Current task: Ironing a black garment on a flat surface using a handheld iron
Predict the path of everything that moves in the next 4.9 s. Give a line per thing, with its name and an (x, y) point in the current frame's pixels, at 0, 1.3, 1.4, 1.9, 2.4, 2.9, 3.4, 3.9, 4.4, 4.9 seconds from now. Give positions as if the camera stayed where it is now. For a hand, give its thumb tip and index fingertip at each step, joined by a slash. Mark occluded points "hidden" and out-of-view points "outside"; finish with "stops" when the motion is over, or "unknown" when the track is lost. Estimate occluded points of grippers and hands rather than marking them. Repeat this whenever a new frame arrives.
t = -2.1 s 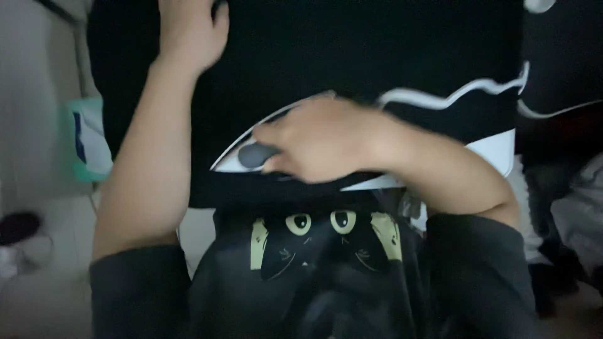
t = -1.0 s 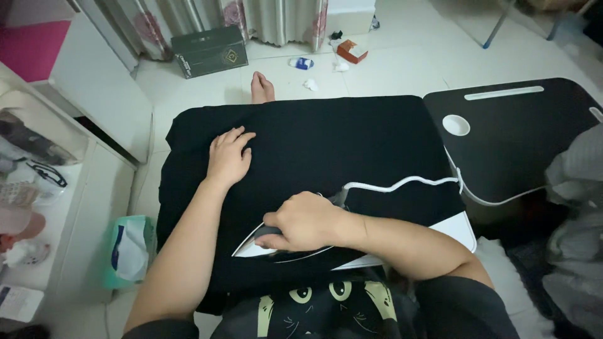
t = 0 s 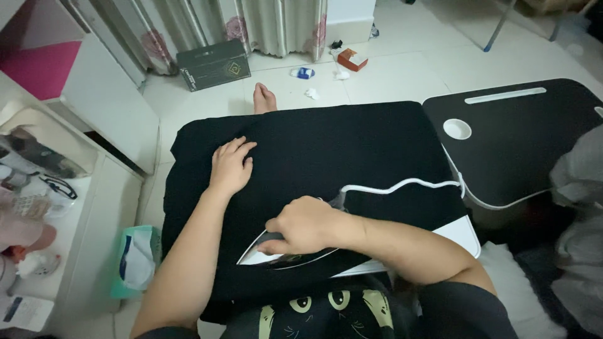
gray and chrome corded iron: (293, 235) (291, 237) (295, 235) (286, 238) (290, 238) (281, 240) (282, 239) (286, 238) (291, 235) (295, 228)
right hand: (262, 247)/(284, 239) (258, 249)/(279, 237) (261, 249)/(285, 238) (254, 254)/(275, 242) (258, 254)/(278, 243) (248, 255)/(267, 239) (247, 255)/(268, 241) (251, 253)/(272, 239) (257, 243)/(278, 232) (262, 237)/(283, 228)

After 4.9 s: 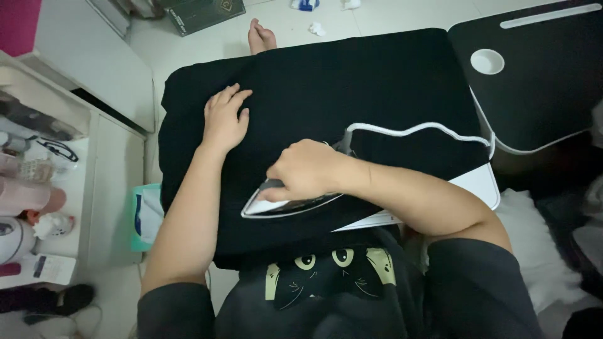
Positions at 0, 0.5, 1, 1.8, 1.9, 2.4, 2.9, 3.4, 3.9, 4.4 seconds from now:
gray and chrome corded iron: (298, 182) (296, 185) (299, 183) (293, 183) (300, 194) (302, 182) (303, 151) (306, 153) (308, 155) (305, 148)
right hand: (263, 192)/(285, 182) (259, 193)/(284, 185) (262, 193)/(289, 184) (261, 194)/(284, 181) (265, 204)/(287, 190) (267, 184)/(291, 178) (272, 147)/(287, 138) (273, 153)/(294, 149) (274, 159)/(300, 153) (274, 151)/(298, 139)

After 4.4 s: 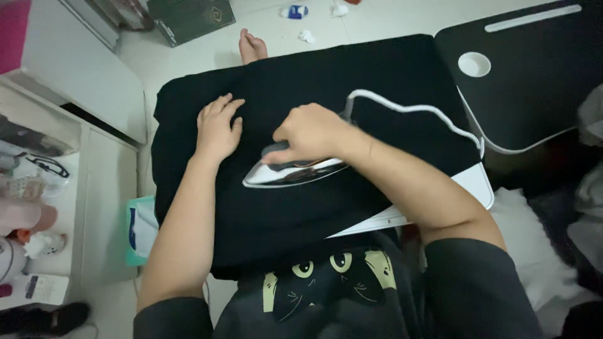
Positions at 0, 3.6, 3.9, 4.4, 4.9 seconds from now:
gray and chrome corded iron: (300, 153) hidden (348, 96) (344, 104) (329, 110)

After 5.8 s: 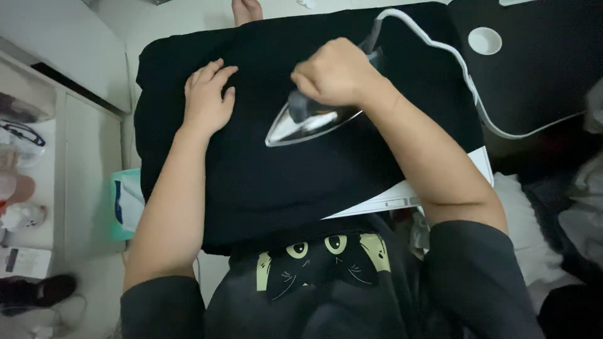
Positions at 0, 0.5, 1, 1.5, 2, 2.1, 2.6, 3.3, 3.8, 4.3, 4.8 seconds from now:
gray and chrome corded iron: (323, 102) (305, 130) (291, 152) (293, 156) (284, 166) (284, 165) (287, 161) (286, 157) (294, 152) (293, 130) (295, 122)
right hand: (295, 70)/(319, 81) (271, 104)/(294, 110) (252, 135)/(275, 137) (255, 137)/(279, 144) (244, 150)/(269, 156) (243, 149)/(267, 154) (243, 146)/(265, 148) (245, 138)/(268, 141) (251, 131)/(275, 135) (257, 106)/(279, 114) (260, 94)/(283, 104)

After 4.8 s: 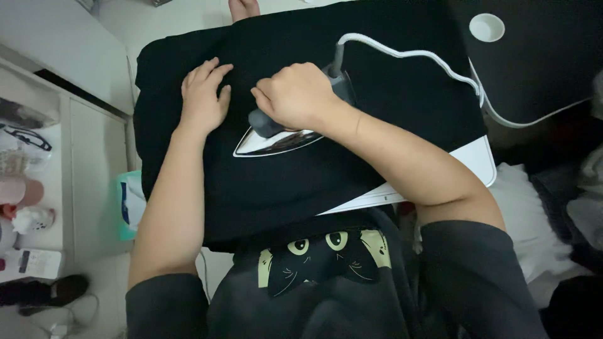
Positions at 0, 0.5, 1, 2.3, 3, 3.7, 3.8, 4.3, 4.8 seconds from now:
gray and chrome corded iron: (290, 119) (296, 119) (300, 116) (299, 112) (297, 105) (307, 92) (309, 90) (314, 89) (318, 84)
right hand: (254, 92)/(278, 101) (261, 91)/(285, 102) (264, 85)/(287, 99) (266, 78)/(288, 96) (268, 69)/(288, 84) (285, 53)/(304, 73) (286, 49)/(304, 69) (292, 47)/(310, 66) (298, 40)/(316, 61)

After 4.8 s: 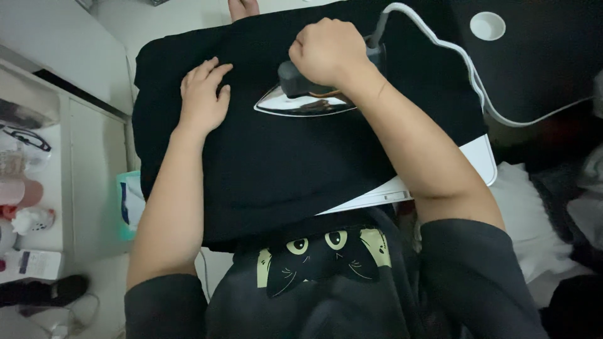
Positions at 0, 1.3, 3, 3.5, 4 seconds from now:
gray and chrome corded iron: (318, 83) (336, 62) hidden hidden (403, 50)
right hand: (298, 39)/(317, 60) (321, 17)/(338, 36) unknown

